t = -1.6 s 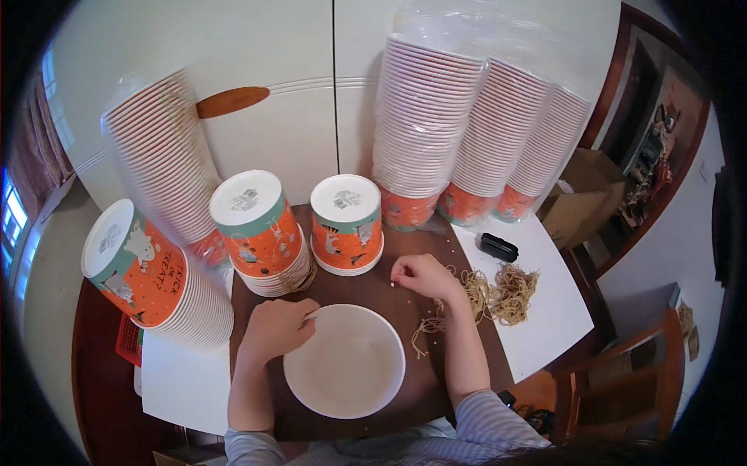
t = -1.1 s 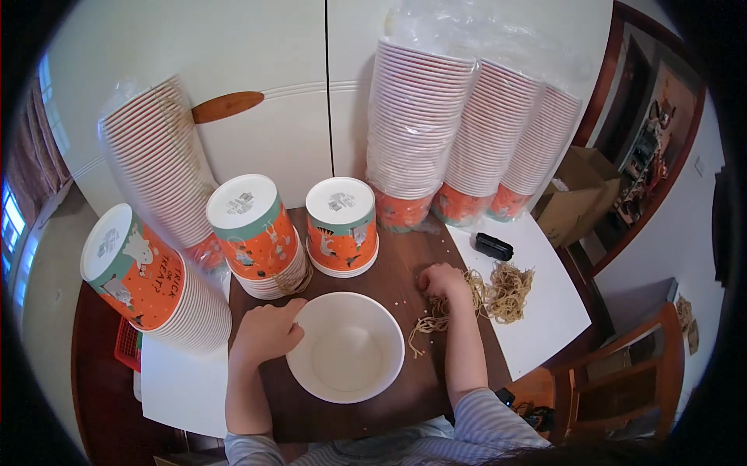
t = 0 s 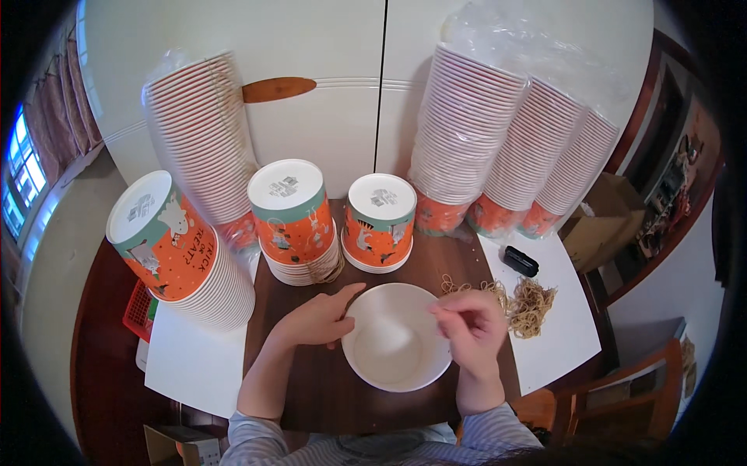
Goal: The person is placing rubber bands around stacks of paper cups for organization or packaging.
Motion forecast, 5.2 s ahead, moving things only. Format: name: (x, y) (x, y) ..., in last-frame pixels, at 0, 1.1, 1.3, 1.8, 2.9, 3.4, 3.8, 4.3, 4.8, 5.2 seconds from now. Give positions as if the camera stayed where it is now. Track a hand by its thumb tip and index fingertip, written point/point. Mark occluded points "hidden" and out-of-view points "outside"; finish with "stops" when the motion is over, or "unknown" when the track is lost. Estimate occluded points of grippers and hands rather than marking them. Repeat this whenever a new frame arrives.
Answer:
orange Halloween paper bucket: (397, 337) (372, 303) (370, 304) (366, 305) (336, 320) (344, 310) (348, 312) (359, 305) (371, 311) (347, 302)
length of jute twine: (449, 305) (429, 297) (421, 300) (418, 300) (390, 325) (390, 312) (405, 318) (425, 296) (444, 301) (452, 295)
left hand: (350, 322)/(359, 287) (372, 332)/(368, 326) (375, 337)/(372, 330) (375, 338)/(372, 333) (385, 331)/(381, 328) (364, 324)/(368, 318) (367, 316)/(367, 319) (380, 310)/(389, 306) (397, 340)/(404, 321) (386, 340)/(384, 334)
right hand: (441, 313)/(443, 314) (433, 299)/(437, 290) (425, 302)/(426, 295) (422, 303)/(422, 294) (401, 327)/(393, 320) (398, 319)/(393, 301) (413, 317)/(411, 302) (450, 293)/(453, 277) (483, 285)/(478, 281) (542, 248)/(542, 236)

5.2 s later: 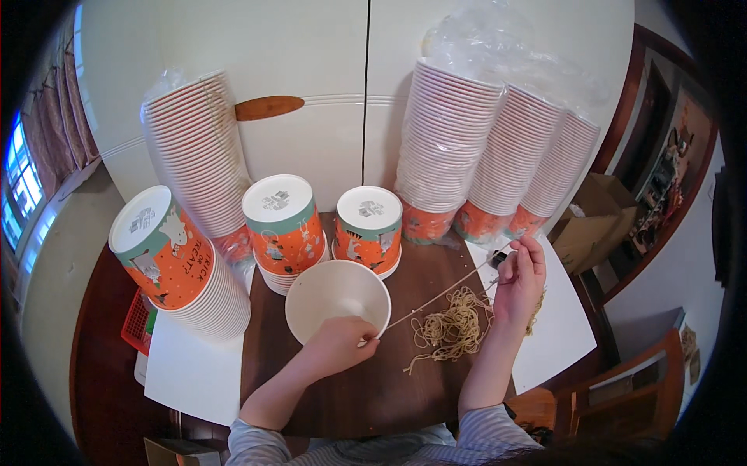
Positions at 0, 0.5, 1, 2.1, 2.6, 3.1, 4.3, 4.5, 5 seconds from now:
orange Halloween paper bucket: (337, 309) (326, 304) (316, 304) stops
length of jute twine: (437, 297) (400, 327) (369, 333) (376, 318) (370, 314) (370, 309) stops
left hand: (376, 344)/(374, 338) (364, 333)/(362, 330) (358, 305)/(365, 293) (371, 321)/(373, 320) (366, 316)/(368, 313) (362, 315)/(362, 315) (357, 313)/(349, 301) (357, 323)/(358, 311) (358, 301)/(360, 298)
right hand: (523, 248)/(522, 236) (504, 243)/(521, 226) (381, 344)/(377, 333) (387, 304)/(376, 306) (377, 320)/(373, 312) (379, 313)/(379, 309) (378, 304)/(373, 296) (383, 299)/(377, 293) (381, 309)/(379, 302)

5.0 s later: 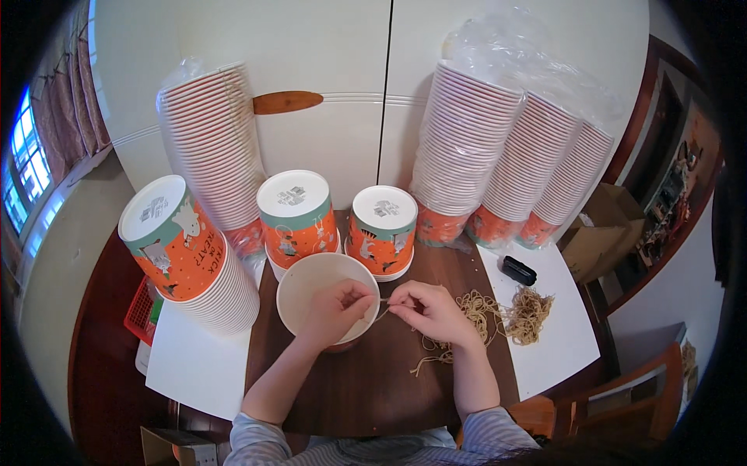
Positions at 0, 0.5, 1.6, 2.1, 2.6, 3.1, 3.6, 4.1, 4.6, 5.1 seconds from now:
length of jute twine: (384, 304) (385, 309) (370, 319) (376, 306) stops
left hand: (371, 300)/(373, 298) (382, 311)/(385, 310) (370, 307)/(370, 304) (369, 306)/(364, 300) (366, 310)/(357, 305) (373, 313)/(368, 309) (359, 305)/(360, 301) (372, 308)/(372, 302) (370, 309)/(371, 304) (367, 307)/(365, 296)
right hand: (394, 310)/(393, 302) (391, 300)/(389, 296) (375, 337)/(375, 329) (369, 313)/(378, 295) (378, 302)/(388, 291) (378, 303)/(387, 287) (380, 303)/(388, 286) (377, 303)/(388, 290) (379, 307)/(386, 294) (379, 309)/(383, 295)

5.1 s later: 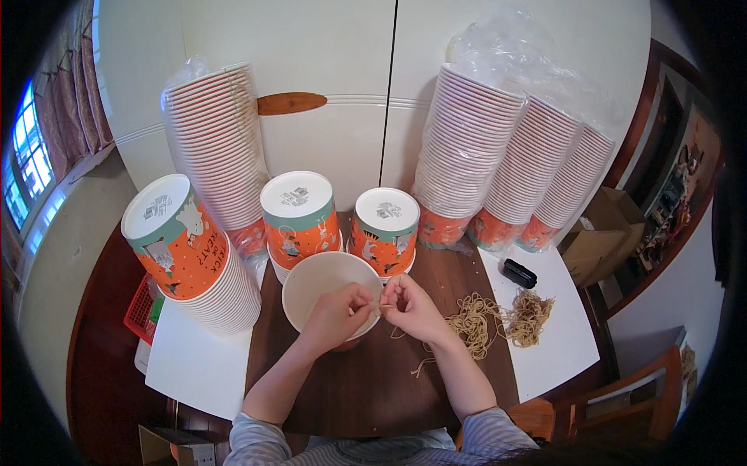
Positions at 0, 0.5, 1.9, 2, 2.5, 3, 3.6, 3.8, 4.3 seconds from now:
left hand: (369, 308)/(367, 297) (373, 310)/(373, 304) (372, 305)/(374, 310) (371, 305)/(374, 309) (372, 307)/(372, 307) (374, 307)/(376, 309) (373, 309)/(378, 307) (375, 317)/(378, 309) (378, 312)/(376, 313)

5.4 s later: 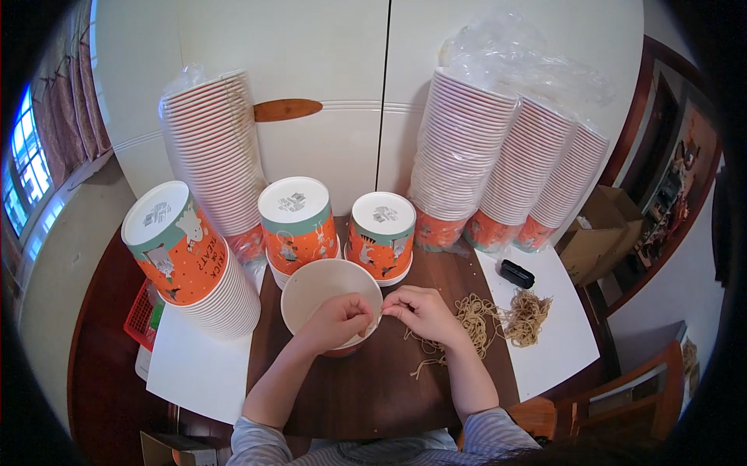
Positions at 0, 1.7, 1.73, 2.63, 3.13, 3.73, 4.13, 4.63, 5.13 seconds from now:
length of jute twine: (378, 318) (380, 309) (380, 309) (382, 312) (386, 348) (369, 390) (366, 396) (369, 405) (372, 411)
left hand: (370, 321)/(371, 317) (368, 304)/(365, 304) (368, 304)/(365, 304) (360, 301)/(358, 303) (374, 354)/(374, 345) (375, 403)/(376, 399) (367, 408)/(368, 407) (370, 389)/(371, 388) (368, 376)/(368, 375)
right hand: (386, 310)/(386, 306) (389, 308)/(390, 305) (390, 307)/(390, 305) (391, 308)/(384, 308) (398, 351)/(393, 350) (376, 413)/(372, 408) (373, 420)/(372, 416) (374, 431)/(373, 427) (385, 442)/(385, 436)

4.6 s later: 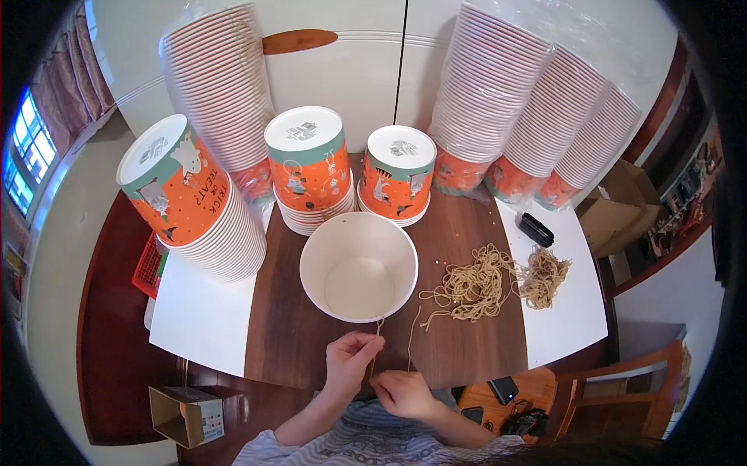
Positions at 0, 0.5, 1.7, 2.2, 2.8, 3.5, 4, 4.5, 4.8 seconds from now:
orange Halloween paper bucket: (358, 267) (358, 267) (358, 267) (382, 288) (359, 320) (356, 271) (356, 271) (366, 257) (368, 261)
length of jute twine: (375, 358) (377, 364) (392, 372) (456, 336) (451, 359) (414, 301) (417, 303) (436, 302) (444, 278)
left hand: (377, 340)/(378, 339) (376, 325)/(375, 323) (345, 323)/(345, 321) (346, 317)/(339, 312) (313, 306)/(300, 307) (410, 308)/(385, 305) (397, 298)/(404, 274) (412, 327)/(403, 322) (328, 276)/(327, 267)
right hand: (377, 386)/(376, 381) (387, 399)/(388, 393) (427, 438)/(418, 436) (498, 341)/(496, 346) (532, 349)/(527, 339) (442, 298)/(432, 297) (431, 280)/(421, 272) (449, 263)/(437, 254) (446, 259)/(434, 253)

